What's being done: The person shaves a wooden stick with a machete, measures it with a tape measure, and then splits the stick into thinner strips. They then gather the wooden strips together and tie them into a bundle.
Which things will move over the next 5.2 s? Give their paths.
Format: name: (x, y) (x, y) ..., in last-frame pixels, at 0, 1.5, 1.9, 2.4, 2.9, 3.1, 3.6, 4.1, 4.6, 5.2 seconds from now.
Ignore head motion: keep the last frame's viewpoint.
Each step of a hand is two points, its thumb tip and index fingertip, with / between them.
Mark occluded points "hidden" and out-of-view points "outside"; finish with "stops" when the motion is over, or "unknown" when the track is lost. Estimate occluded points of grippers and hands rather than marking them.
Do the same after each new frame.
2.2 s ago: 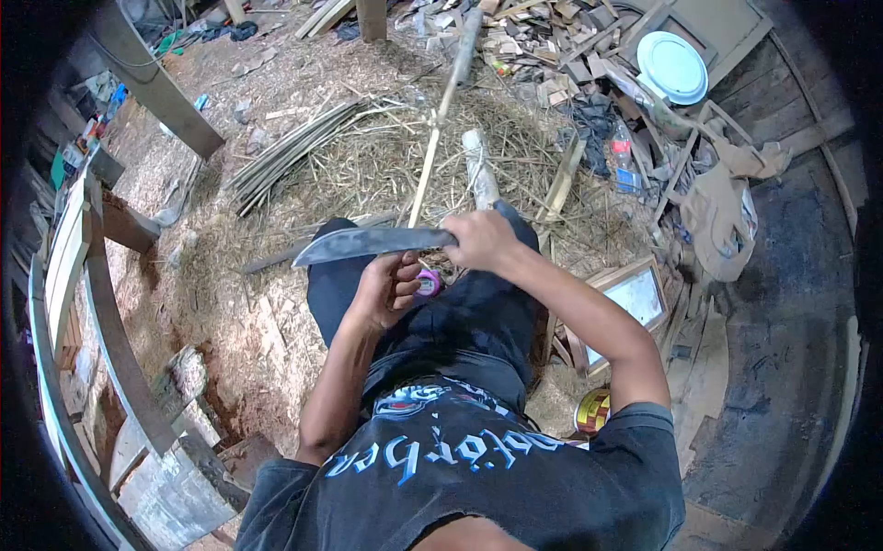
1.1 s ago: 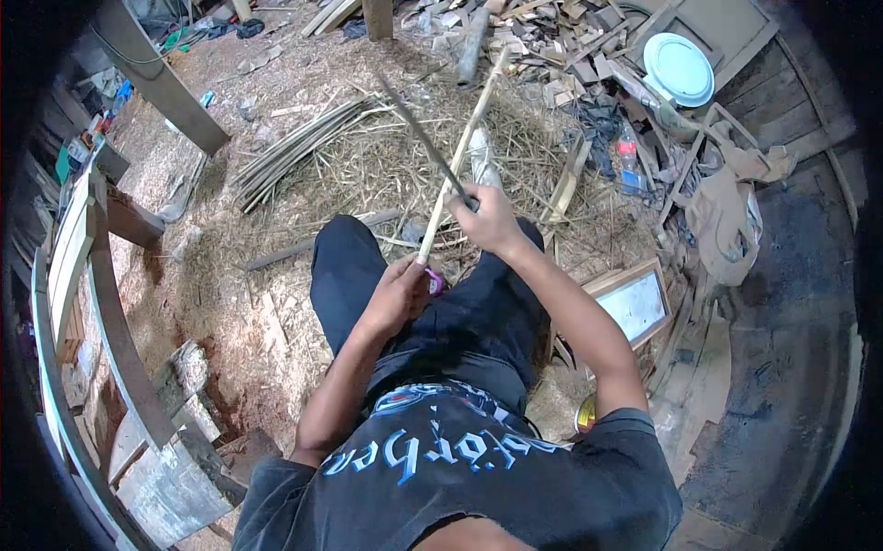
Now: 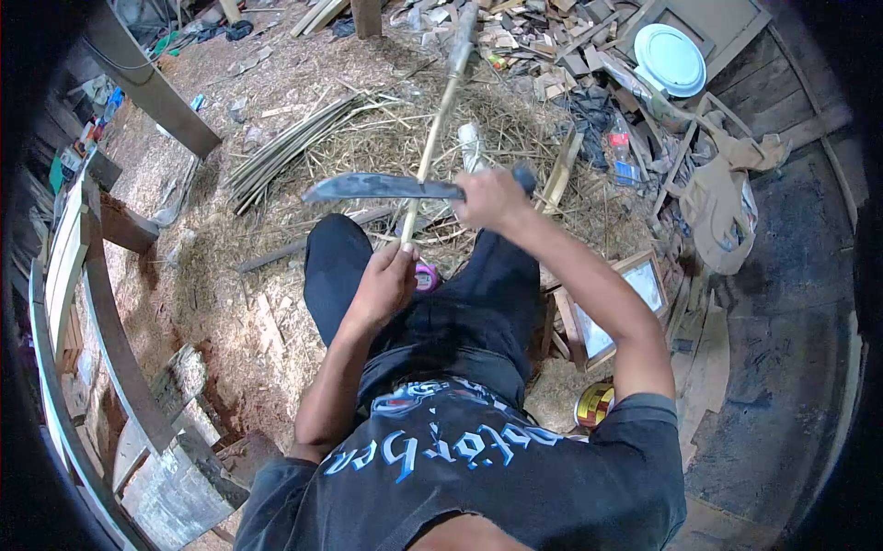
machete with dark handle: (419, 189) (418, 223) (460, 154) (469, 121) (432, 186) (392, 229) (407, 200) (438, 163) (417, 198) (471, 129)
long thin wooden stick: (432, 141) (441, 153) (449, 170) (449, 181) (415, 201) (415, 195) (411, 195) (419, 216) (422, 209) (421, 223)
left hand: (406, 245)/(413, 265) (421, 245)/(419, 263) (418, 263)/(414, 284) (408, 282)/(419, 301) (402, 239)/(414, 247) (404, 234)/(409, 248) (399, 229)/(405, 246) (402, 248)/(408, 268) (416, 238)/(420, 252) (406, 266)/(410, 284)
right hand: (452, 207)/(460, 202) (458, 230)/(462, 226) (490, 185)/(493, 185) (451, 154)/(459, 164) (434, 203)/(442, 211) (440, 236)/(444, 224) (444, 217)/(451, 213) (470, 187)/(479, 186) (455, 218)/(461, 216) (491, 179)/(491, 178)

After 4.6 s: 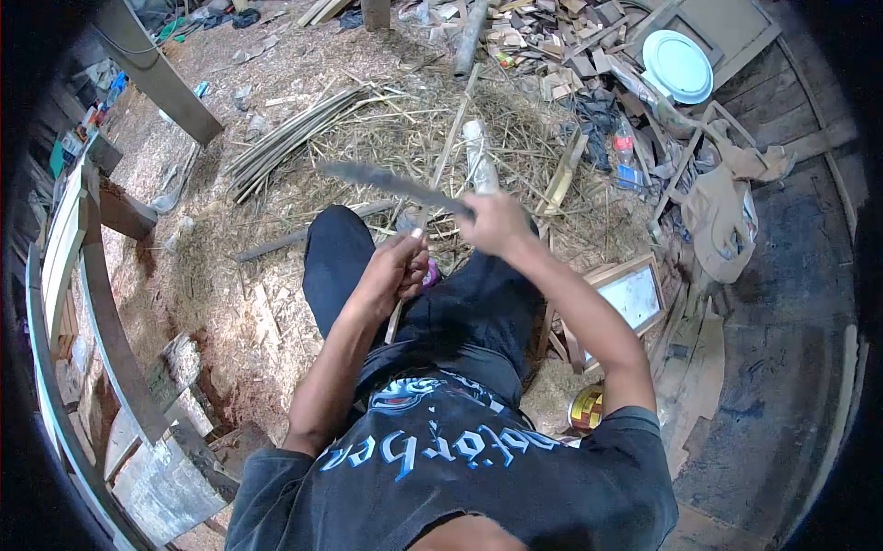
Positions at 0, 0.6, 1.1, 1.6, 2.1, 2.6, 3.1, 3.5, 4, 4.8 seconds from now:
machete with dark handle: (422, 193) (480, 126) (505, 107) (442, 180) (464, 144) (432, 183) (471, 148) (478, 148) (444, 168) (508, 130)
long thin wooden stick: (428, 204) (426, 218) (430, 227) (416, 219) (415, 243) (416, 237) (416, 249) (418, 254) (408, 262) (404, 282)
left hand: (421, 233)/(424, 248) (410, 261)/(413, 279) (407, 256)/(399, 282) (417, 217)/(435, 215) (419, 238)/(424, 259) (417, 229)/(423, 244) (420, 240)/(420, 258) (415, 247)/(415, 266) (421, 229)/(430, 248) (420, 249)/(419, 274)
right hand: (460, 215)/(466, 213) (497, 177)/(497, 176) (488, 137)/(487, 157) (445, 200)/(451, 203) (481, 174)/(487, 177) (466, 202)/(473, 199) (492, 176)/(497, 178) (488, 172)/(493, 172) (444, 193)/(452, 202) (518, 158)/(527, 163)

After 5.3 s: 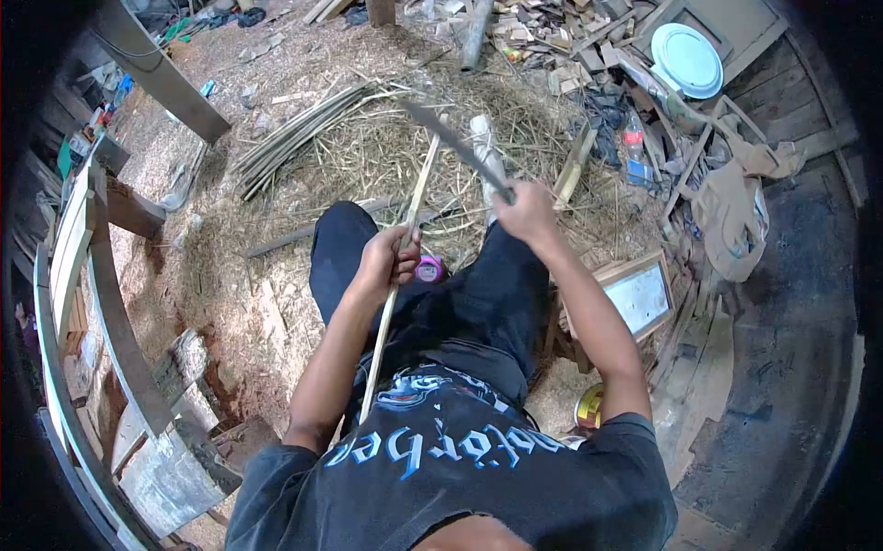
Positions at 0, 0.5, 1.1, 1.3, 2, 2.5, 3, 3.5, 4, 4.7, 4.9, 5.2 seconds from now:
machete with dark handle: (472, 158) (424, 191) (517, 120) (452, 164) (423, 206) (535, 113) (446, 165) (411, 210) (406, 205) (519, 113) (500, 162) (409, 217)
long thin wooden stick: (400, 262) (404, 264) (391, 276) (405, 255) (413, 256) (386, 269) (406, 260) (406, 253) (405, 257) (386, 274) (395, 256) (412, 252)
left hand: (406, 224)/(414, 240) (418, 224)/(420, 245) (404, 246)/(401, 274) (415, 226)/(430, 243) (428, 236)/(433, 253) (397, 243)/(401, 269) (419, 231)/(420, 255) (415, 219)/(418, 246) (420, 226)/(423, 252) (399, 243)/(402, 270) (400, 226)/(416, 240) (422, 226)/(427, 243)
right hand: (493, 194)/(501, 196) (465, 204)/(476, 199) (532, 152)/(541, 156) (488, 199)/(496, 199) (469, 216)/(480, 201) (544, 140)/(551, 151) (481, 191)/(494, 191) (453, 220)/(467, 206) (472, 198)/(482, 194) (532, 143)/(548, 153) (498, 178)/(503, 185) (454, 224)/(468, 214)

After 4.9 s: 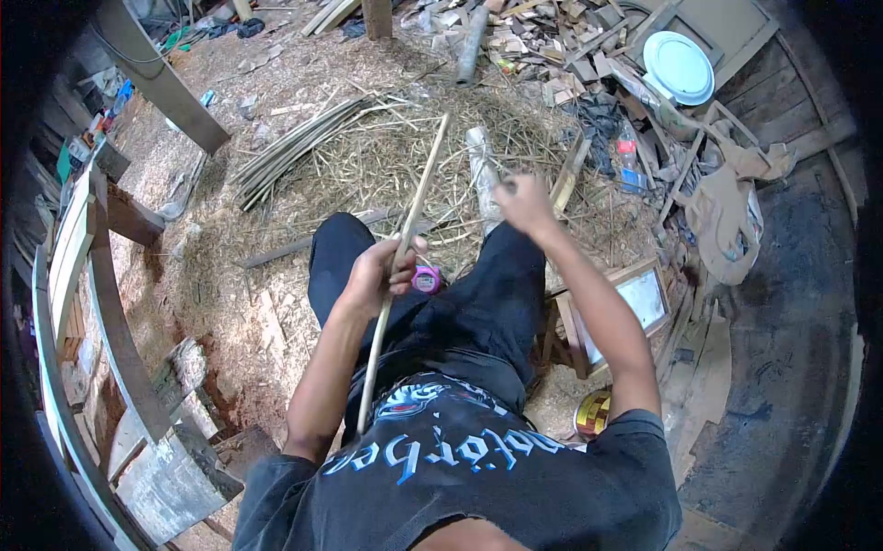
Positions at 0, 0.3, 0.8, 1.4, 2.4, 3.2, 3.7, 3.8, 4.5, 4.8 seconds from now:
machete with dark handle: (497, 172) (409, 226) (424, 204) (530, 109) (484, 92) (425, 122) (431, 109) (432, 103) (427, 104) (427, 107)
long thin wooden stick: (396, 264) (412, 260) (419, 259) (393, 279) (418, 127) (413, 176) (417, 184) (418, 183) (422, 175) (421, 172)
left hand: (401, 235)/(416, 248) (422, 234)/(427, 251) (425, 239)/(430, 257) (400, 257)/(405, 280) (423, 155)/(424, 147) (391, 161)/(392, 144) (416, 136)/(408, 122) (416, 136)/(409, 122) (397, 120)/(398, 104) outside
right hand: (495, 188)/(500, 195) (453, 233)/(466, 223) (466, 213)/(479, 208) (536, 141)/(542, 155) (450, 134)/(450, 121) (408, 164)/(413, 165) (430, 155)/(443, 134) (432, 155)/(442, 132) (436, 150)/(438, 117) (437, 152)/(440, 122)

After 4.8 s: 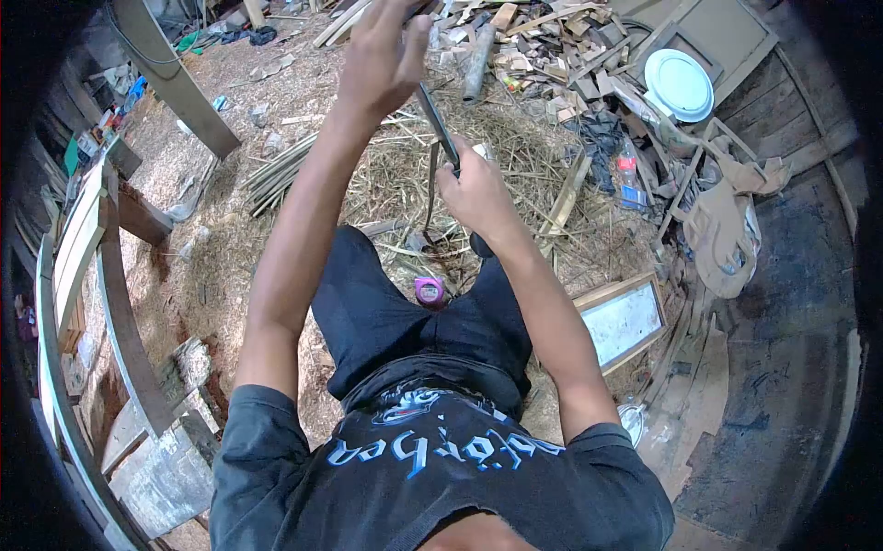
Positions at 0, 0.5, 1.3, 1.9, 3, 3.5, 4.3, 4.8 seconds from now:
machete with dark handle: (439, 127) (445, 118) (440, 136) (427, 179) (431, 230) (432, 186) (449, 136) (394, 223)
long thin wooden stick: (432, 186) (435, 176) (436, 175) (427, 165) (423, 184) (413, 187) (436, 175) (446, 156)
left hand: (428, 22)/outside (435, 86)/(431, 60) (437, 82)/(439, 59) (423, 122)/(423, 111) (400, 122)/(398, 112) (391, 162)/(388, 152) (399, 231)/(410, 252) (420, 229)/(425, 250)
right hand: (447, 168)/(450, 140) (451, 157)/(457, 128) (448, 178)/(462, 168) (429, 200)/(438, 197) (432, 261)/(437, 263) (424, 190)/(415, 210) (435, 177)/(445, 192) (443, 236)/(458, 226)

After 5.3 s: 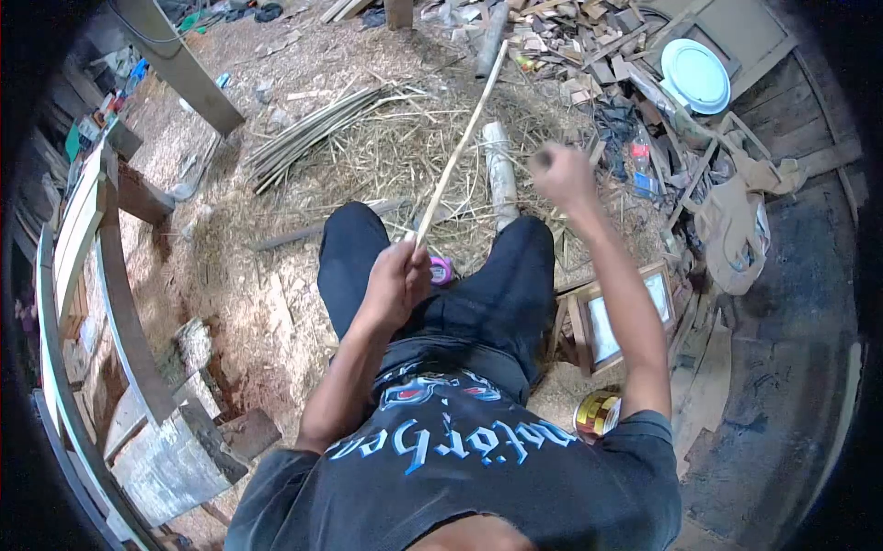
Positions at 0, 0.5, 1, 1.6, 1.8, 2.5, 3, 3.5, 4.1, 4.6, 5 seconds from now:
machete with dark handle: (531, 154) (474, 160) (430, 213) (431, 196) (448, 141) (412, 170) (433, 122) (458, 117) (405, 142) (419, 160) (430, 157)
long thin wooden stick: (459, 149) (477, 151) (474, 141) (470, 133) (451, 132) (423, 134) (411, 153) (401, 180) (388, 147) (405, 152) (408, 150)
left hand: (410, 233)/(413, 264) (437, 228)/(433, 249) (439, 221)/(439, 252) (423, 226)/(426, 258) (412, 215)/(413, 240) (381, 223)/(382, 252) (368, 229)/(366, 253) (339, 220)/(334, 239) (321, 122)/(345, 137) (394, 126)/(389, 112) (405, 128)/(401, 113)
right hand: (530, 162)/(535, 162) (504, 187)/(517, 186) (484, 215)/(490, 217) (474, 198)/(487, 193) (479, 167)/(490, 167) (448, 173)/(460, 167) (456, 146)/(466, 150) (464, 151)/(477, 130) (407, 171)/(413, 174) (409, 185)/(421, 186) (435, 178)/(441, 171)

